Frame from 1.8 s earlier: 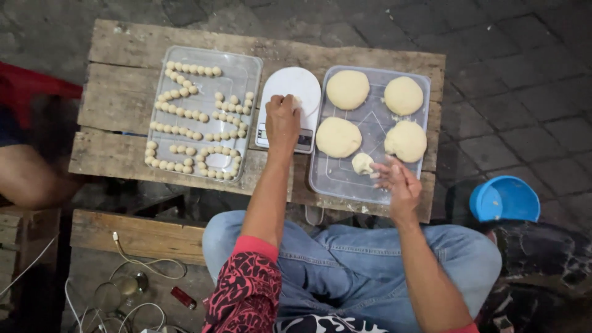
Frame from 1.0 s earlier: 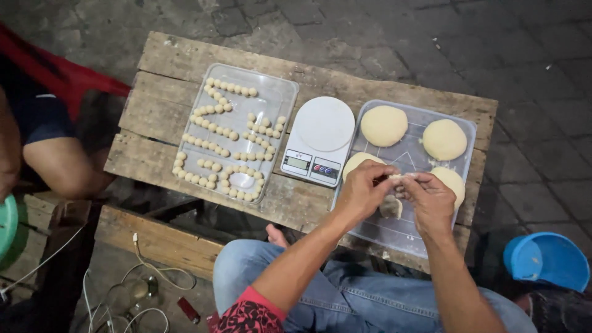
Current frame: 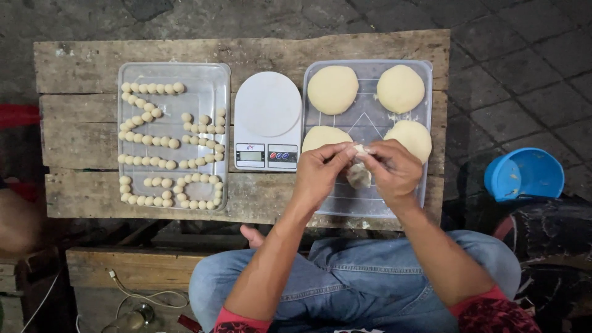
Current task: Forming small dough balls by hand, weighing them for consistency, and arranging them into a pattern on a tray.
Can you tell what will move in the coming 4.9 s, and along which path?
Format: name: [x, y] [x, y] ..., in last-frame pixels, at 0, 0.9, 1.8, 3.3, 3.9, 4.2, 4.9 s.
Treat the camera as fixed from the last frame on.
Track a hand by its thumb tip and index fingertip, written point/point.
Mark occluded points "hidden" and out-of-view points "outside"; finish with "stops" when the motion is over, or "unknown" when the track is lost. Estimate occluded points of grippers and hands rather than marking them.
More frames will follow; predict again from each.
small dough ball: [359, 150] [355, 148] [345, 152] [357, 155] [353, 154] [354, 157] [359, 156]
left hand: [356, 151]/[354, 146] [352, 154]/[345, 143] [347, 151]/[341, 142] [350, 149]/[351, 154] [352, 156]/[346, 147] [349, 152]/[352, 152] [355, 156]/[352, 151]
right hand: [360, 152]/[367, 147] [358, 156]/[363, 148] [346, 155]/[346, 150] [360, 159]/[368, 148] [359, 160]/[364, 148] [358, 161]/[364, 153] [360, 161]/[365, 155]

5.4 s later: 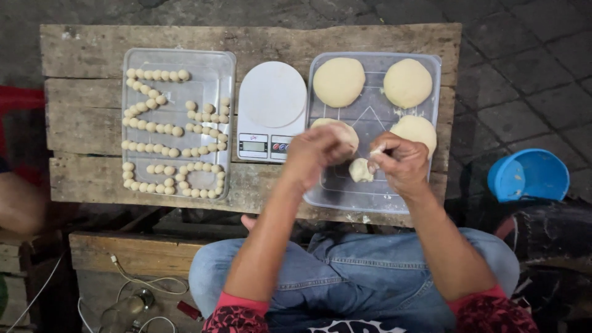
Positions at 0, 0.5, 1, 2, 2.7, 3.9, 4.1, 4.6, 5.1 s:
small dough ball: [345, 133] [324, 123] [365, 147] hidden hidden hidden [298, 79] hidden hidden
left hand: [336, 132]/[337, 127] [325, 121]/[320, 111] [362, 145]/[358, 141] [387, 160]/[400, 129] [382, 119]/[432, 107] [344, 102]/[351, 102] [304, 93]/[298, 75] [212, 72]/[206, 61] [222, 73]/[219, 63]
right hand: [369, 154]/[374, 152] [365, 168]/[364, 165] [375, 147]/[375, 123] [367, 168]/[393, 107] [383, 150]/[389, 116] [388, 224]/[387, 201] [337, 239]/[337, 224] [347, 239]/[345, 231] [346, 234]/[345, 231]

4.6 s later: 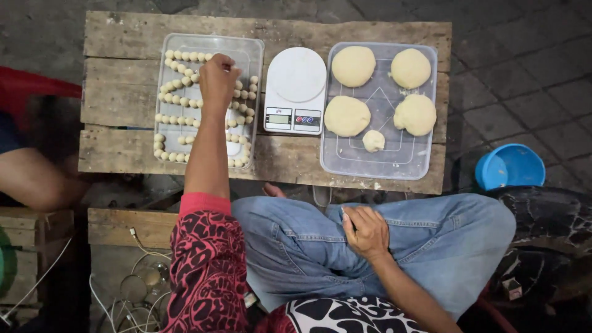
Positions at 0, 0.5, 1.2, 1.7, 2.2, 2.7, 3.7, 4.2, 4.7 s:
left hand: [236, 72]/[232, 64] [241, 79]/[239, 71] [249, 112]/[233, 83] [288, 265]/[254, 253] [295, 307]/[252, 294] [271, 269]/[249, 258] [266, 90]/[241, 72] [363, 144]/[366, 125] [370, 142]/[375, 133]
right hand: [346, 216]/[344, 208] [344, 212]/[344, 211] [342, 217]/[342, 214] [339, 221]/[339, 214] [358, 232]/[359, 230] [372, 175]/[381, 158] [372, 155]/[384, 136] [375, 149]/[382, 137] [373, 145]/[378, 138]

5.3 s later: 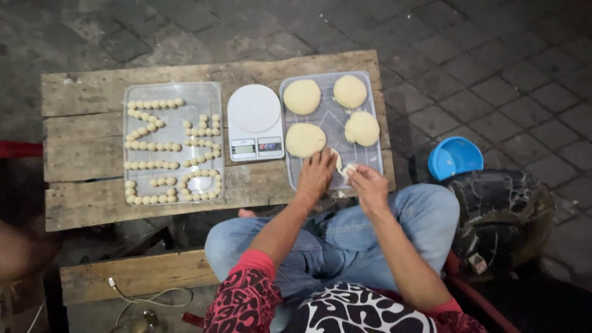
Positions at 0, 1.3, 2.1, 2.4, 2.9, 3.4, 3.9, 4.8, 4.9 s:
small dough ball: [349, 171] [251, 108] [259, 113] [259, 113] [259, 113] [258, 107] [257, 101] [301, 141] [306, 145]
left hand: [330, 164]/[335, 154] [253, 112]/[252, 106] [336, 168]/[337, 165] [338, 170]/[336, 164] [341, 163]/[339, 159] [255, 107]/[256, 104] [257, 108]/[254, 102] [331, 163]/[329, 161] [330, 163]/[328, 161]
right hand: [349, 169]/[355, 163] [349, 186]/[351, 179] [341, 169]/[342, 163] [342, 174]/[347, 170] [360, 159]/[347, 159] [360, 168]/[353, 166] [350, 170]/[352, 163] [336, 167]/[338, 164] [334, 171]/[337, 165]

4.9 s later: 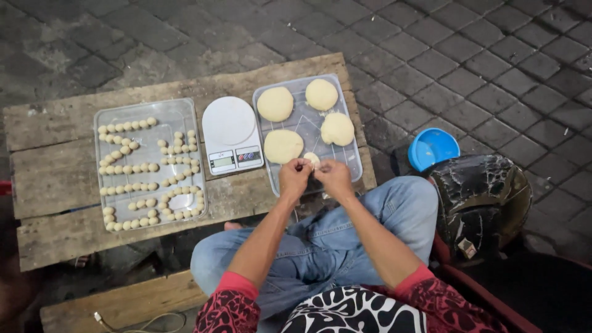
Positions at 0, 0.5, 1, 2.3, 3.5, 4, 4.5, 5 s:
small dough ball: [284, 151] [309, 168] [322, 158] [327, 153] [329, 155] [332, 156] [330, 153] [331, 148]
left hand: [310, 166]/[309, 164] [307, 162]/[306, 161] [319, 160]/[318, 154] [320, 151]/[321, 152] [328, 155]/[324, 153] [327, 153]/[327, 155] [328, 155]/[323, 147] [327, 146]/[330, 153]
right hand: [315, 172]/[318, 166] [328, 169]/[329, 165] [324, 159]/[328, 153] [328, 156]/[335, 151] [329, 160]/[334, 153] [333, 158]/[338, 146] [331, 160]/[337, 148] [327, 152]/[332, 148]

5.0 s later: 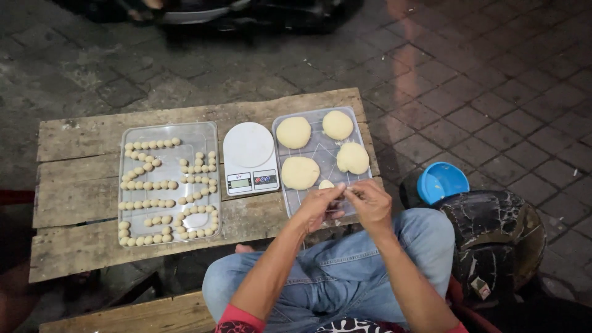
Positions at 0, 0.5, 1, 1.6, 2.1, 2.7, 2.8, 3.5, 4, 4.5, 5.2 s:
small dough ball: [346, 188] [342, 191] hidden hidden hidden hidden hidden hidden [180, 153] [183, 156] hidden
left hand: [342, 185]/[344, 192] [337, 186]/[339, 185] [321, 201]/[342, 200] [309, 233]/[321, 226] [288, 237]/[306, 201] [286, 225]/[299, 202] [300, 229]/[304, 225] [208, 173]/[203, 171] [181, 156]/[176, 153] [185, 157]/[179, 155] [187, 173]/[189, 158]
right hand: [343, 192]/[347, 188] [340, 196]/[345, 190] [325, 211]/[322, 178] [306, 238]/[298, 202] [296, 290]/[275, 253] [299, 281]/[287, 240] [303, 257]/[292, 214] [321, 248]/[316, 229] [318, 241]/[315, 229] [313, 242]/[312, 232] [316, 243]/[316, 238]

